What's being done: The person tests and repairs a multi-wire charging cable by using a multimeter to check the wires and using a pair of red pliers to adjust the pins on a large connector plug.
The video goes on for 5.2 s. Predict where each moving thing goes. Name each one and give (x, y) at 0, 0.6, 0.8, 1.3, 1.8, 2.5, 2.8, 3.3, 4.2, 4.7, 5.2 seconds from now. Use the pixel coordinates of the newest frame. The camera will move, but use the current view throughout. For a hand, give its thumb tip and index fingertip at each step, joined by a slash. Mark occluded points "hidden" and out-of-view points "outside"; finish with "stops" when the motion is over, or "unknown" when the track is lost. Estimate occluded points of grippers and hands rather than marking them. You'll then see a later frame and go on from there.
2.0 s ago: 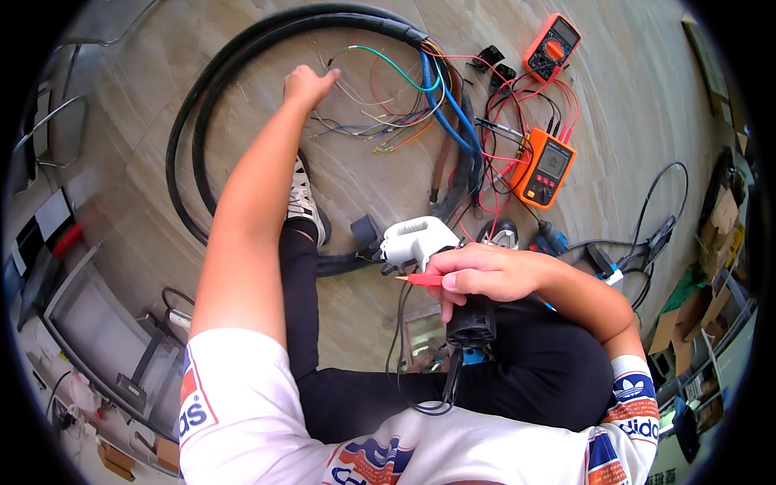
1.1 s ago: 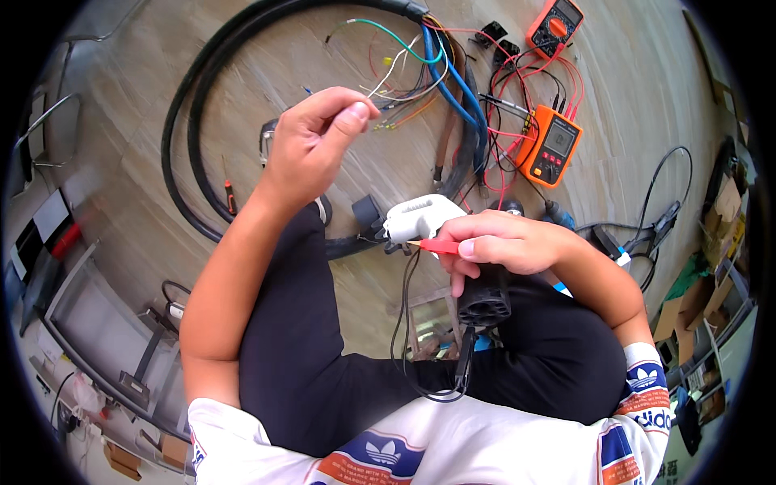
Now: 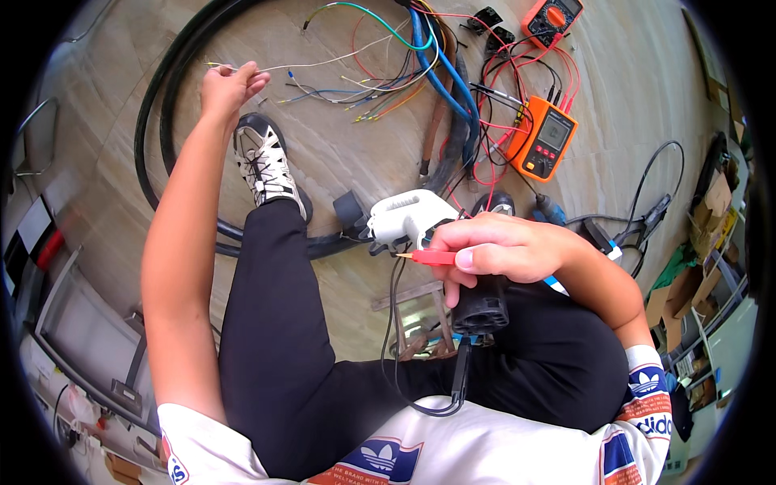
red test clip: (433, 257) (426, 263) (425, 266) (433, 251) (433, 257) (434, 255) (435, 255) (442, 247) stops
thin white wire: (303, 65) (318, 65) (323, 65) (338, 65) stops
pale wire with yellow tip: (388, 89) (388, 89) (374, 88) (419, 76) (424, 78) (424, 78) (376, 87) (388, 87) stops
black wire with ring terminal: (318, 93) (318, 93) (318, 93) (318, 93) (318, 93) (318, 93) (318, 93) (313, 97) (322, 63) (334, 62) (349, 67)
left hand: (255, 59)/(235, 66) (360, 45)/(362, 26) (357, 55)/(352, 46) (396, 64)/(401, 60) (403, 75)/(400, 73) (405, 73)/(396, 72) (323, 41)/(319, 35) (294, 83)/(288, 91) (298, 55)/(308, 59) (319, 62)/(330, 54) (337, 70)/(353, 60)
right hand: (457, 261)/(446, 277) (453, 268)/(441, 280) (451, 269)/(446, 281) (459, 255)/(447, 272) (460, 259)/(449, 276) (460, 258)/(449, 276) (461, 258)/(449, 275) (464, 251)/(455, 271) stops

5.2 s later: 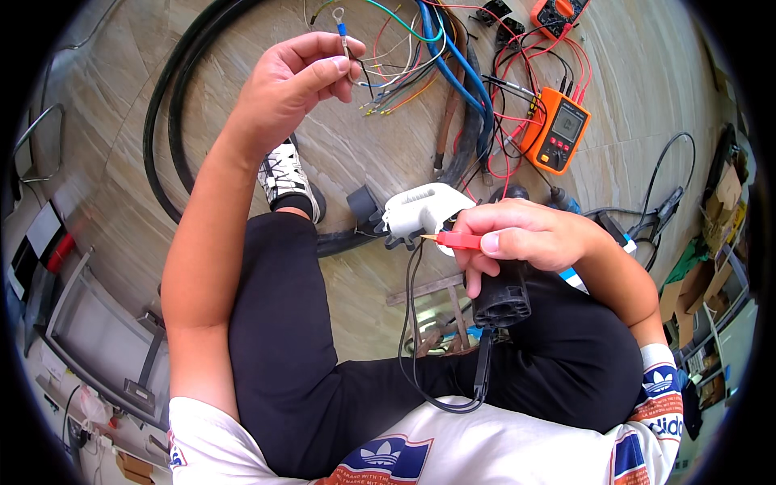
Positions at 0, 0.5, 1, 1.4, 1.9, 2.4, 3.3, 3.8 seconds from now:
red test clip: (458, 240) (479, 207) (482, 204) (480, 207) (479, 212) stops
black wire with ring terminal: (354, 58) (360, 79) (365, 51) (380, 62) (313, 65) (350, 100) stops
left hand: (342, 62)/(358, 51) (371, 75)/(380, 73) (327, 33)/(351, 31) (341, 38)/(360, 38) (256, 52)/(257, 48) (320, 87)/(320, 74) (361, 109)/(351, 103) (364, 108)/(354, 102)
right hand: (483, 248)/(475, 268) (467, 244)/(473, 242) (466, 242)/(480, 241) (468, 245)/(480, 243) (469, 246)/(467, 243) (469, 249)/(467, 246) stops

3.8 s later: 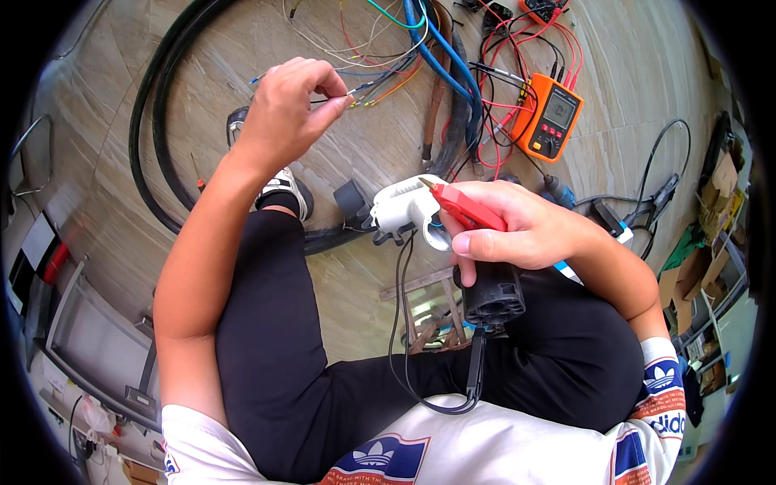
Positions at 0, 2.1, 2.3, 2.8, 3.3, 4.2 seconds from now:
white and black charging plug: (453, 242) (455, 242) (456, 242) (457, 243) (463, 245) (469, 242)
thin blue wire: (370, 84) (390, 100) (377, 90) (317, 72) stops
left hand: (343, 100)/(331, 94) (352, 129)/(369, 115) (336, 119)/(353, 103) (224, 50)/(214, 43) (348, 117)/(379, 87) (363, 107)/(357, 103)

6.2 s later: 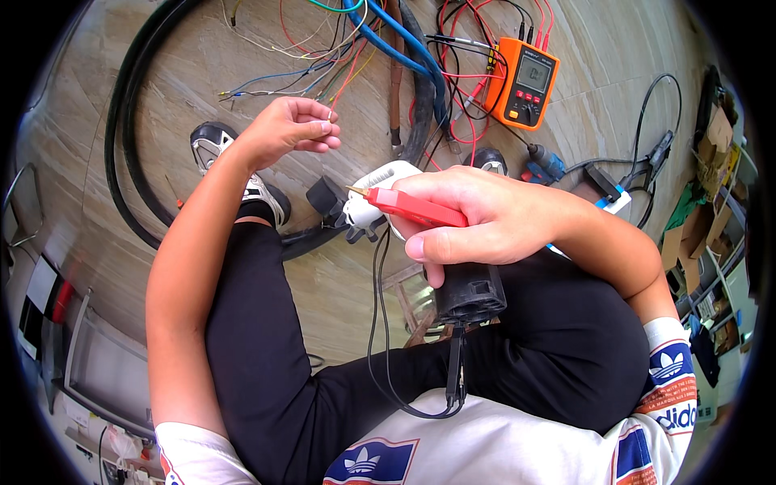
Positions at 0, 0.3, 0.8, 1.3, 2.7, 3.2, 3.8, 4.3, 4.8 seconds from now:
white and black charging plug: (432, 236) (432, 237) (431, 237) (432, 237) (448, 241) (445, 241) stops
red test clip: (415, 207) (415, 209) (415, 211) (414, 214) (406, 222) (408, 218) (412, 221) stops
thin yellow wire: (354, 78) (354, 78) (354, 78) (354, 78) (368, 74) (371, 74) (358, 84) stops
left hand: (331, 124)/(333, 120) (326, 136)/(326, 131) (307, 112)/(299, 105) (308, 109)/(302, 104) (356, 100)/(349, 105) (359, 103)/(359, 108) (321, 97)/(319, 91) (304, 79)/(304, 71) (308, 85)/(302, 81)

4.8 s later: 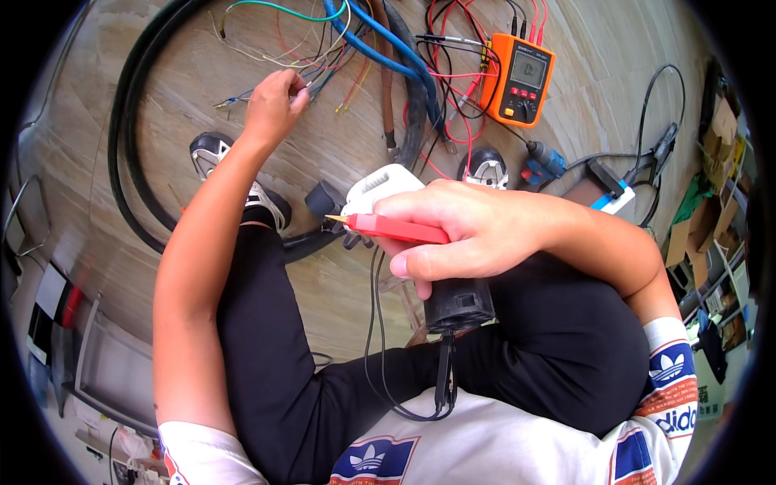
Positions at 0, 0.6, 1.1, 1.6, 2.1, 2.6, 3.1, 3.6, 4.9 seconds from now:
white and black charging plug: (429, 245) (422, 245) (417, 242) (416, 238) (417, 238) (425, 248) (429, 238) (393, 208) (380, 207)
red test clip: (396, 229) (399, 186) (394, 172) (395, 166) (398, 167) (398, 158) (402, 165) (370, 141) (366, 143)
black test clip: (445, 369) (439, 369) (436, 366) (432, 364) (430, 366) (427, 357) (417, 325) (365, 290) (341, 294)
large orange test meter: (519, 81) (519, 81) (519, 81) (519, 81) (519, 81) (519, 81) (519, 81) (517, 81) (493, 72)
thin gray wire: (320, 74) (346, 82) (337, 73) (346, 71) (352, 72) (358, 82) (363, 78) (368, 79) (364, 85)
left hand: (305, 91)/(299, 87) (328, 120)/(322, 121) (320, 121)/(327, 103) (333, 129)/(344, 109) (338, 136)/(355, 111) (355, 131)/(374, 148) (360, 109)/(402, 124) (354, 109)/(393, 119) (351, 112)/(387, 115)
right hand: (400, 268)/(412, 256) (399, 184)/(384, 216) (385, 147)/(362, 176) (384, 142)/(362, 169) (386, 137)/(367, 171) (384, 130)/(365, 166) (380, 133)/(369, 167) (532, 85)/(544, 74) (494, 118)/(515, 82)

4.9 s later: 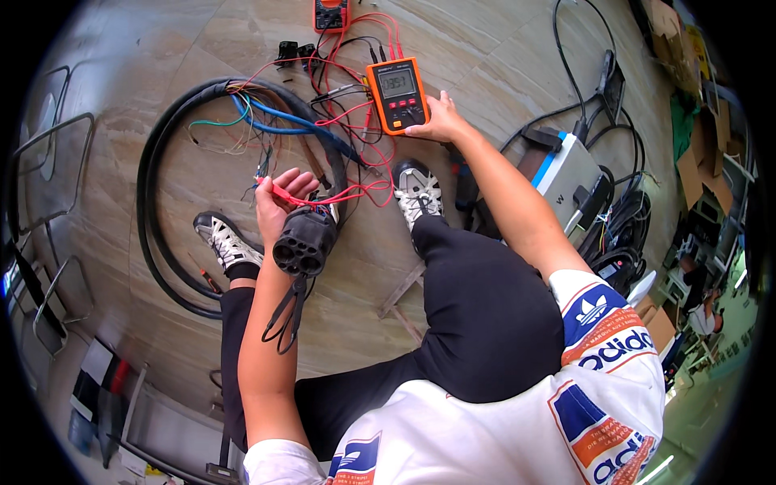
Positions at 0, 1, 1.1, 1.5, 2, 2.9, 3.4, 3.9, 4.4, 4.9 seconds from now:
right hand: (407, 135)/(420, 95) (411, 131)/(429, 84) (414, 131)/(431, 85) (413, 130)/(433, 87) stops

